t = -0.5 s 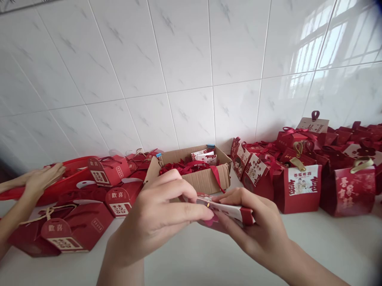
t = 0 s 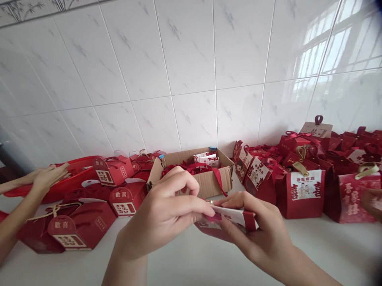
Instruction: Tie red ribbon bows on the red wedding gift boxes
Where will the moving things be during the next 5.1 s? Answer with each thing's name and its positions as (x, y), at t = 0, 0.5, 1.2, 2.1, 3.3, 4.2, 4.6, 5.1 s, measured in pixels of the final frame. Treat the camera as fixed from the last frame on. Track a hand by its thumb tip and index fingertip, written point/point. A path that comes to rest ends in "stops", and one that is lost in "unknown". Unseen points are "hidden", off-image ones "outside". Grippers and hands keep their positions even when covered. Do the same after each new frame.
red gift box with white printed card: (224, 221) (223, 219) (244, 207) (232, 222) (253, 213) (250, 209) (239, 208) (239, 203)
red satin ribbon: (214, 216) (218, 233) (207, 206) (195, 220) (219, 247) (218, 237) (210, 215) (219, 226)
left hand: (204, 205)/(211, 213) (222, 238)/(197, 223) (199, 209)/(195, 209) (194, 203)/(207, 197) (223, 231)/(241, 245) (228, 228)/(236, 230) (217, 210)/(228, 214) (215, 216)/(232, 218)
right hand: (221, 218)/(222, 214) (219, 234)/(227, 230) (246, 206)/(255, 210) (227, 235)/(233, 241) (248, 241)/(246, 222) (248, 233)/(240, 224) (238, 217)/(232, 197) (243, 216)/(232, 212)

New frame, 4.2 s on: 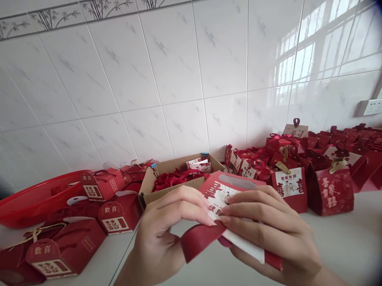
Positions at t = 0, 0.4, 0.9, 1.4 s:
red gift box with white printed card: (230, 211) (221, 211) (222, 206) (220, 207)
red satin ribbon: (201, 240) (195, 220) (204, 230) (203, 228)
left hand: (211, 230)/(216, 231) (203, 215)/(211, 217) (201, 221)/(214, 221) (201, 219)/(213, 219)
right hand: (231, 233)/(222, 225) (222, 219)/(213, 201) (225, 218)/(215, 215) (225, 217)/(218, 218)

